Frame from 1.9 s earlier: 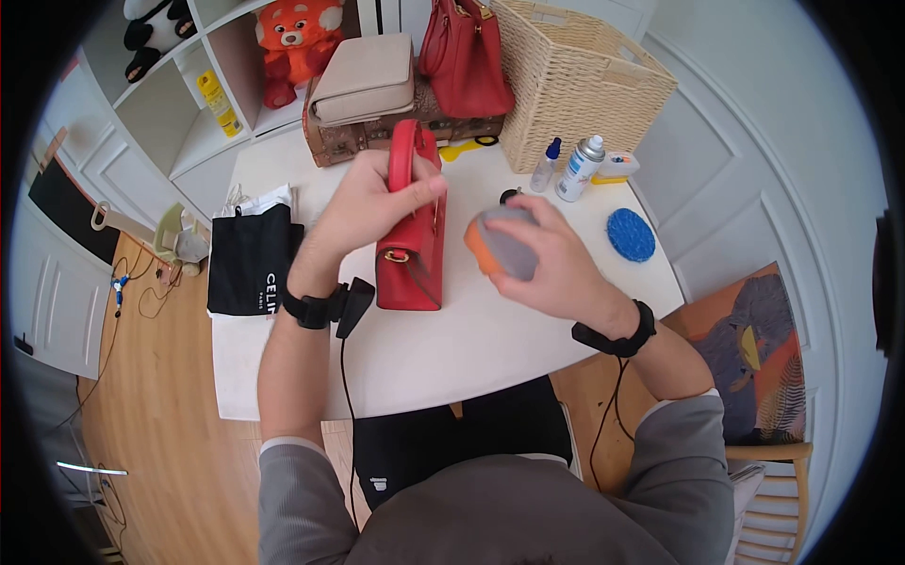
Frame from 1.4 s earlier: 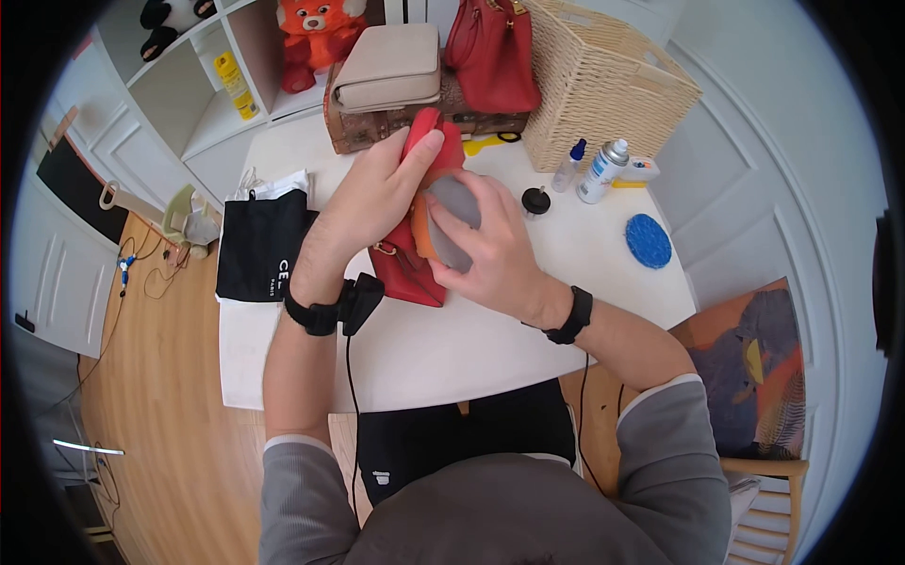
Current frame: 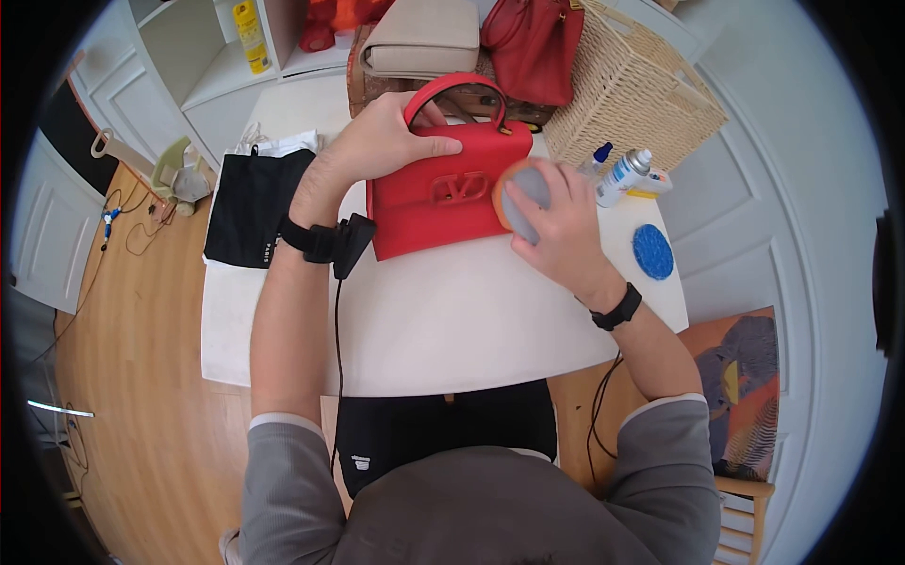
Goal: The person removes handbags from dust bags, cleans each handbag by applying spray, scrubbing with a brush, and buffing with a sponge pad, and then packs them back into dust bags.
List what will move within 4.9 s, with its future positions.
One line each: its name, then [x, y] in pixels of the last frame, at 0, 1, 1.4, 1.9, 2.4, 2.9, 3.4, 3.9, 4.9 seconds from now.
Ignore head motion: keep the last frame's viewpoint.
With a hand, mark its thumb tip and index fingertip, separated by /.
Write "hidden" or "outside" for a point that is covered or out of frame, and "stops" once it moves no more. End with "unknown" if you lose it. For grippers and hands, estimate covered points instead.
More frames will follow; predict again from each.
red top-handle handbag with V logo: [441, 188] [449, 190] [452, 177] [433, 176] [436, 163] [421, 163] [422, 164] [436, 155] [433, 172]
round gray and orange sponge pad: [525, 199] [507, 235] [397, 253] [508, 190] [437, 243] [462, 216] [483, 199] [418, 222] [494, 218]
left hand: [456, 144]/[438, 132] [439, 172]/[424, 139] [439, 158]/[416, 134] [427, 140]/[412, 133] [413, 132]/[396, 126] [403, 125]/[381, 117] [400, 125]/[385, 108] [411, 130]/[390, 117] [410, 134]/[393, 118]
right hand: [522, 235]/[513, 190] [500, 265]/[500, 216] [403, 295]/[388, 251] [496, 214]/[508, 177] [433, 281]/[429, 235] [446, 244]/[461, 194] [471, 227]/[475, 182] [412, 243]/[421, 203] [487, 240]/[493, 203]

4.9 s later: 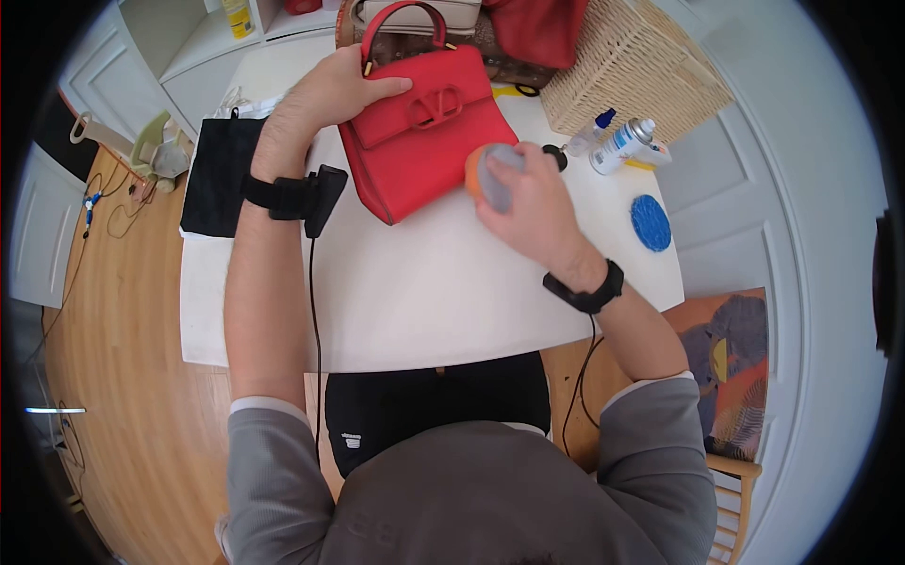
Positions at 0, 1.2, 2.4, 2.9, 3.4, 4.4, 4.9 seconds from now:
red top-handle handbag with V logo: [427, 130] outside [496, 80] [468, 117] [483, 104] [537, 120] [532, 138]
round gray and orange sponge pad: [495, 177] [500, 132] [601, 212] [598, 206] [617, 215] stops
black Celine drawstring dust bag: [222, 175] [222, 175] [222, 175] [222, 175] [222, 175] [222, 175] [249, 167]
left hand: [404, 88]/[384, 74] [303, 5]/outside [434, 78]/[420, 32] [422, 102]/[411, 72] [428, 52]/[425, 66] [363, 74]/[347, 46] [296, 191]/[259, 158]
right hand: [484, 201]/[491, 163] [478, 185]/[486, 99] [588, 227]/[600, 192] [583, 224]/[599, 183] [490, 81]/[513, 45] [474, 100]/[516, 63] [504, 148]/[516, 86]

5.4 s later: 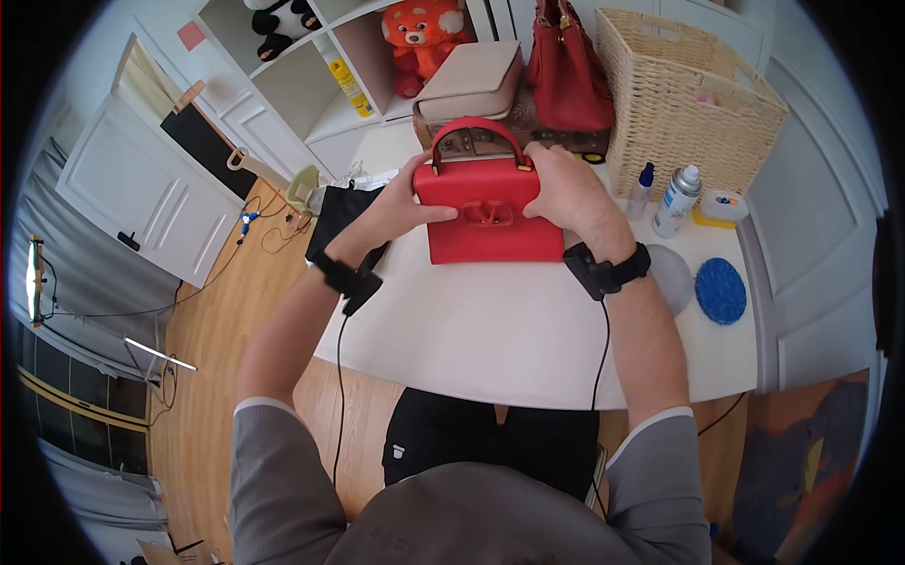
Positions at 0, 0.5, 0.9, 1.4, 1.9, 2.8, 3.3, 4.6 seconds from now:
red top-handle handbag with V logo: [488, 209] [489, 174] [488, 175] [494, 169] stops
black Celine drawstring dust bag: [342, 222] [342, 222] [357, 227] [335, 191] [329, 201] [443, 272] [455, 294] [370, 233]
left hand: [454, 206]/[433, 157] [458, 167]/[445, 140] [375, 228]/[358, 230] [289, 175]/[294, 182] [256, 163]/[265, 163] [348, 191]/[332, 151] [399, 220]/[407, 200] [336, 218]/[320, 214]
right hand: [531, 208]/[533, 161] [534, 157]/[546, 123] [528, 152]/[539, 126] [474, 190]/[485, 181] [448, 179]/[447, 199] [425, 214]/[440, 208] [443, 212]/[429, 210] [442, 244]/[447, 223]

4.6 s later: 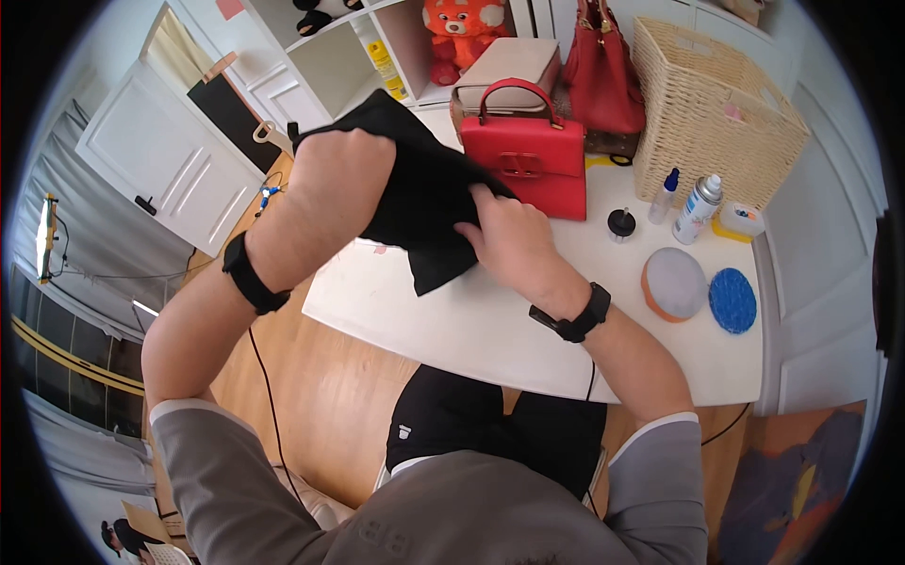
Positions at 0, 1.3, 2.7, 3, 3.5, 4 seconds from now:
black Celine drawstring dust bag: [424, 191] [507, 290] [513, 290] [509, 287] [504, 284] [492, 279]
left hand: [375, 186]/[359, 180] [452, 300]/[472, 299] [461, 305]/[476, 283] [436, 294]/[447, 275] [463, 269]/[467, 257] [418, 265]/[421, 241]
right hand: [474, 223]/[481, 204] [550, 317]/[530, 284] [546, 281]/[542, 272] [578, 318]/[568, 288] [538, 196]/[545, 164] [545, 179]/[550, 150]

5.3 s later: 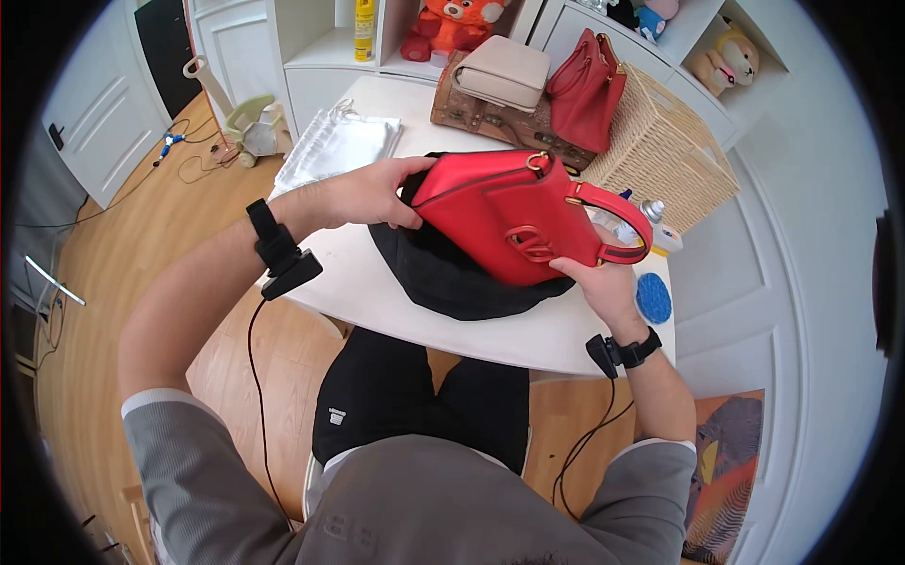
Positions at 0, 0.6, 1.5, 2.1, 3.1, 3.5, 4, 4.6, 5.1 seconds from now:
red top-handle handbag with V logo: [509, 215] [510, 211] [518, 193] hidden hidden hidden hidden hidden hidden
black Celine drawstring dust bag: [455, 271] [493, 265] [524, 238] [527, 214] [499, 218] [497, 223] [499, 220] stops
left hand: [417, 228]/[445, 179] [428, 169]/[464, 134] [441, 106]/[403, 115] [408, 52]/[420, 69] [315, 97]/[321, 107] [387, 135]/[447, 94] [446, 138]/[444, 140] [424, 146]/[399, 132] [470, 210]/[481, 124]
right hand: [552, 263]/[567, 222] [527, 260]/[547, 224] [652, 212]/[641, 218] [679, 228]/[658, 212] [662, 273]/[654, 269] [586, 227]/[592, 194] [579, 196]/[575, 195] [573, 231]/[595, 241] [536, 260]/[579, 200]

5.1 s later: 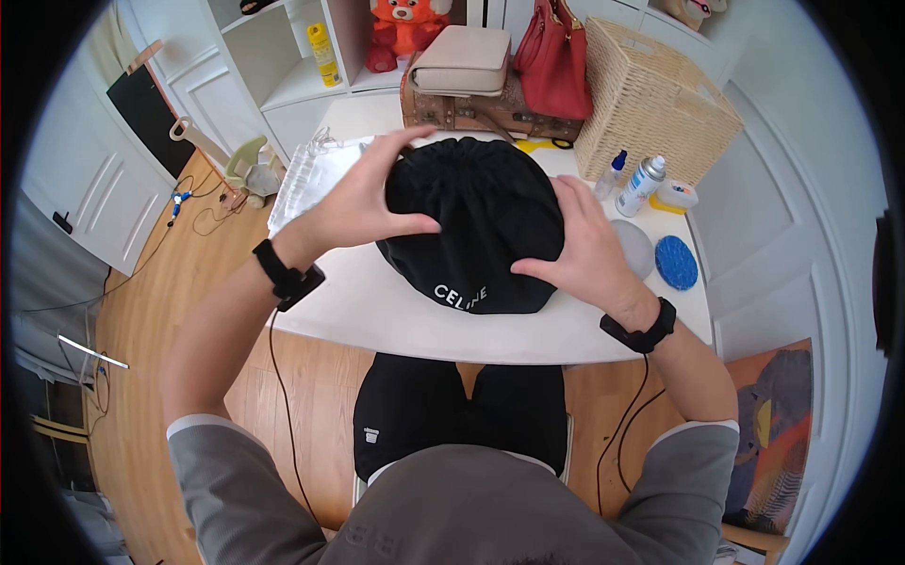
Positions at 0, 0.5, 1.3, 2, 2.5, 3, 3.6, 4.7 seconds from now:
black Celine drawstring dust bag: [472, 226] [473, 221] [351, 49] [407, 62] [391, 64] stops
beige leather flap handbag: [461, 59] [461, 59] [461, 59] [461, 59] [461, 59] [461, 59] [461, 59] [423, 185]
left hand: [435, 221]/[427, 128] [454, 193]/[459, 172] [300, 15]/[286, 19] [386, 46]/[369, 47] [328, 105]/[305, 97] [304, 199]/[286, 189] [411, 69]/[409, 93] [359, 175]/[348, 148]
right hand: [524, 254]/[555, 180] [524, 253]/[535, 195] [518, 161]/[529, 144] [512, 163]/[520, 162] [491, 238]/[494, 213] [498, 267]/[495, 229] [499, 255]/[494, 234] [492, 160]/[528, 104]

